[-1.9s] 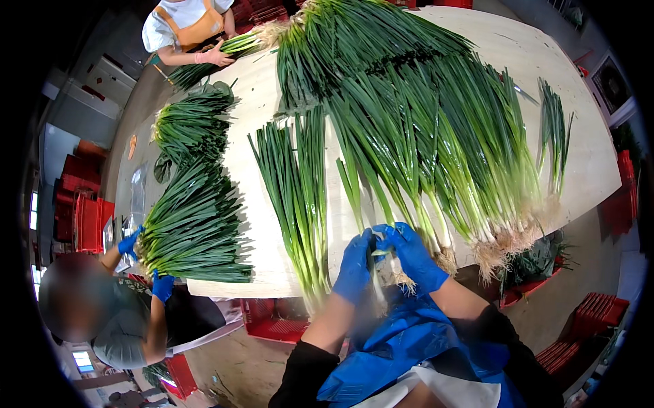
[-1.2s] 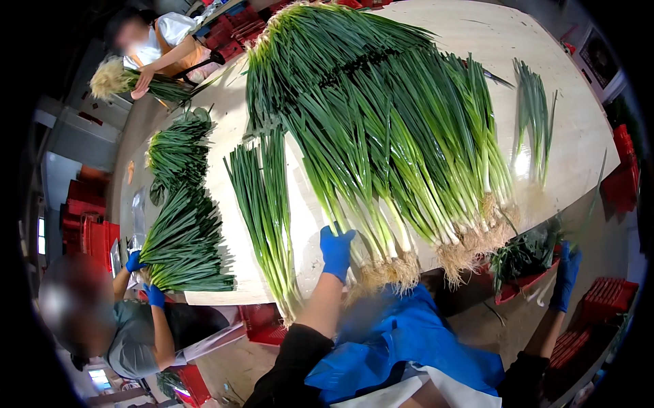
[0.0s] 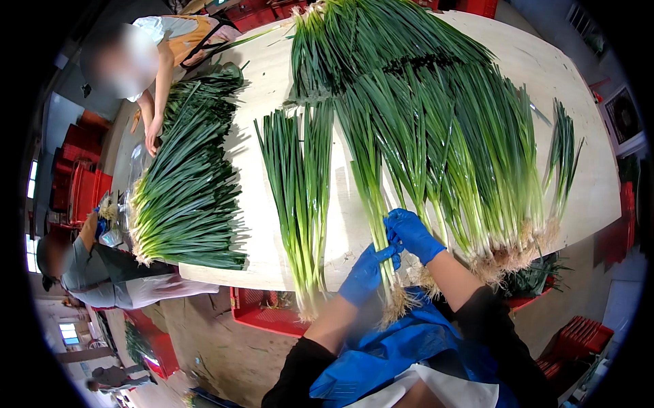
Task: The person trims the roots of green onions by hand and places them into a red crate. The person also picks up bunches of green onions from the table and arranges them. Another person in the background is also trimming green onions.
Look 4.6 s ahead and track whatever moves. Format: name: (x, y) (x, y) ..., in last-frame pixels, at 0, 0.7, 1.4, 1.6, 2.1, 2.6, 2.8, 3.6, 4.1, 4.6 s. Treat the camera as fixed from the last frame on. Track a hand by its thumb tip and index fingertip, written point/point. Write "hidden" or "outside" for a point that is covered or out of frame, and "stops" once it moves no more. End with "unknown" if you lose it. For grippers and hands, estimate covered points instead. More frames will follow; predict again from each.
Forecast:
bunch of green onions: (372, 199) (362, 183) (374, 191) (390, 188) (377, 197) (372, 199) (374, 202) (371, 212) (369, 212) (365, 216)
left hand: (391, 246)/(396, 235) (381, 241)/(383, 243) (404, 241)/(399, 232) (411, 237)/(408, 229) (391, 256)/(390, 243) (378, 262)/(381, 246) (385, 263)/(391, 248) (381, 283)/(382, 268) (373, 287)/(375, 274) (370, 284)/(375, 269)
right hand: (385, 220)/(387, 223) (538, 251)/(538, 225) (486, 255)/(486, 242) (412, 247)/(425, 228) (400, 273)/(394, 265) (398, 281)/(390, 271) (388, 288)/(379, 276) (361, 153)/(372, 144) (378, 134)/(379, 136) (477, 133)/(474, 127)

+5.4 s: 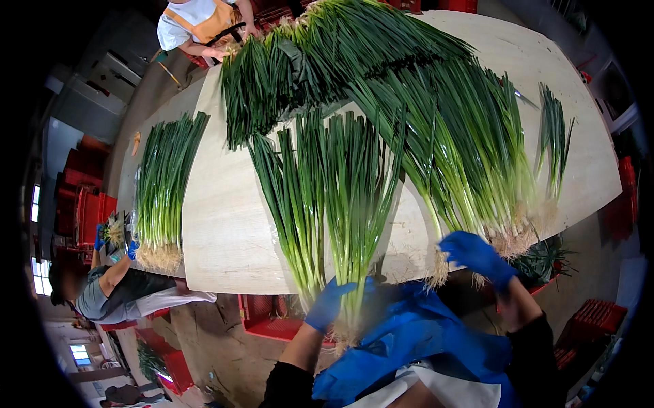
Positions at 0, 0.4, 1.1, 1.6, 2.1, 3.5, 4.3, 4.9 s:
bunch of green onions: (355, 219) (355, 218) (357, 215) (359, 218) (360, 216) (328, 218) (324, 209) (325, 205)
single green onion: hidden hidden hidden hidden hidden (370, 224) (367, 214) (438, 12)
left hand: (354, 287)/(362, 273) (363, 289)/(363, 272) (369, 292)/(367, 272) (366, 290)/(366, 273) (361, 289)/(365, 272) (354, 275)/(358, 261) (351, 278)/(355, 264) (357, 277)/(358, 268)
right hand: (452, 244)/(446, 240) (384, 184)/(392, 178) (386, 178)/(378, 178) (405, 159)/(402, 156) (583, 191)/(592, 179) (371, 278)/(368, 274) (372, 272)/(368, 263) (430, 58)/(424, 58)

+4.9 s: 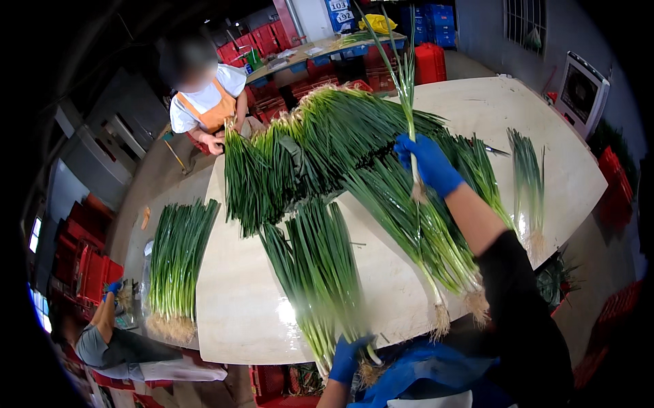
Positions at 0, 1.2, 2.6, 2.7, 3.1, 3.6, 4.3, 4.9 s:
bunch of green onions: (332, 280) (338, 280) (350, 272) (348, 272) (347, 279) (345, 282) (345, 273) (357, 272)
left hand: (367, 340)/(367, 332) (359, 329)/(360, 316) (356, 310)/(357, 302) (358, 309)/(357, 302) (352, 317)/(358, 307) (356, 322)/(362, 316) (360, 310)/(369, 304) (377, 300)/(383, 298)
right hand: (406, 144)/(401, 144) (366, 336)/(360, 325) (360, 344)/(364, 336) (358, 348)/(365, 337) (365, 316)/(368, 314) (362, 304)/(361, 304) (395, 324)/(392, 319) (374, 314)/(378, 310)

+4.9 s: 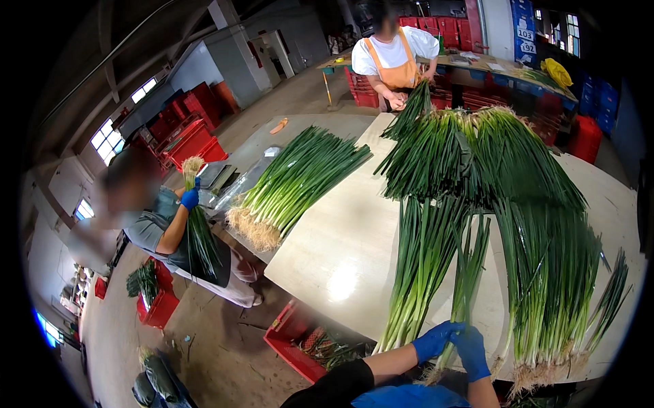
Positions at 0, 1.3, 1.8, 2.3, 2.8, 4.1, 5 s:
peeled onion leaf: hidden (467, 325) (516, 324) hidden hidden hidden hidden
peeled onion leaf: hidden hidden hidden (478, 272) (522, 299) hidden hidden
left hand: (461, 325)/(464, 326) (457, 310)/(465, 311) (451, 315)/(453, 305) (440, 317)/(445, 317) (434, 316)/(444, 317) outside/(551, 406) (498, 359)/(500, 342)
right hand: (454, 335)/(458, 333) (449, 371)/(443, 372) (486, 363)/(480, 361) (462, 303)/(457, 299) (504, 322)/(500, 319) outside outside

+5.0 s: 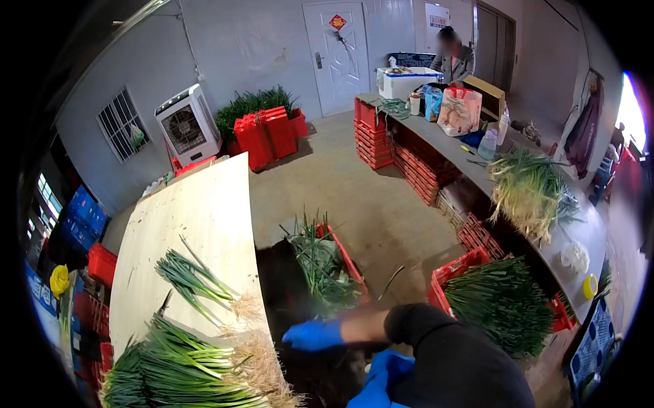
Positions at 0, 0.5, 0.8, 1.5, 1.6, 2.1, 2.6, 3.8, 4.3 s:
bunch of green onions: hidden hidden hidden outside outside (206, 406) (195, 396) outside outside
right hand: (294, 346)/(286, 339) (289, 404)/(285, 401) outside outside/(254, 404) outside/(259, 400) outside (253, 403)/(247, 396) outside outside

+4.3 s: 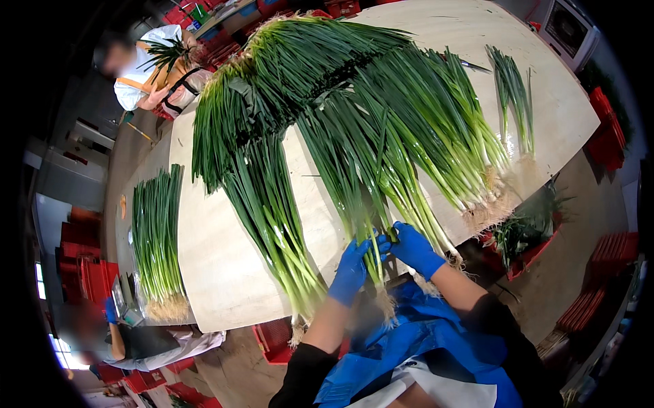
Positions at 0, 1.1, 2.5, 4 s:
bunch of green onions: (355, 204) (353, 209) (322, 236) (282, 232)
left hand: (368, 242)/(375, 233) (359, 247)/(369, 238) (341, 279)/(358, 269) (333, 268)/(329, 261)
right hand: (392, 242)/(397, 227) (371, 245)/(372, 239) (349, 221)/(341, 223) (370, 272)/(373, 253)

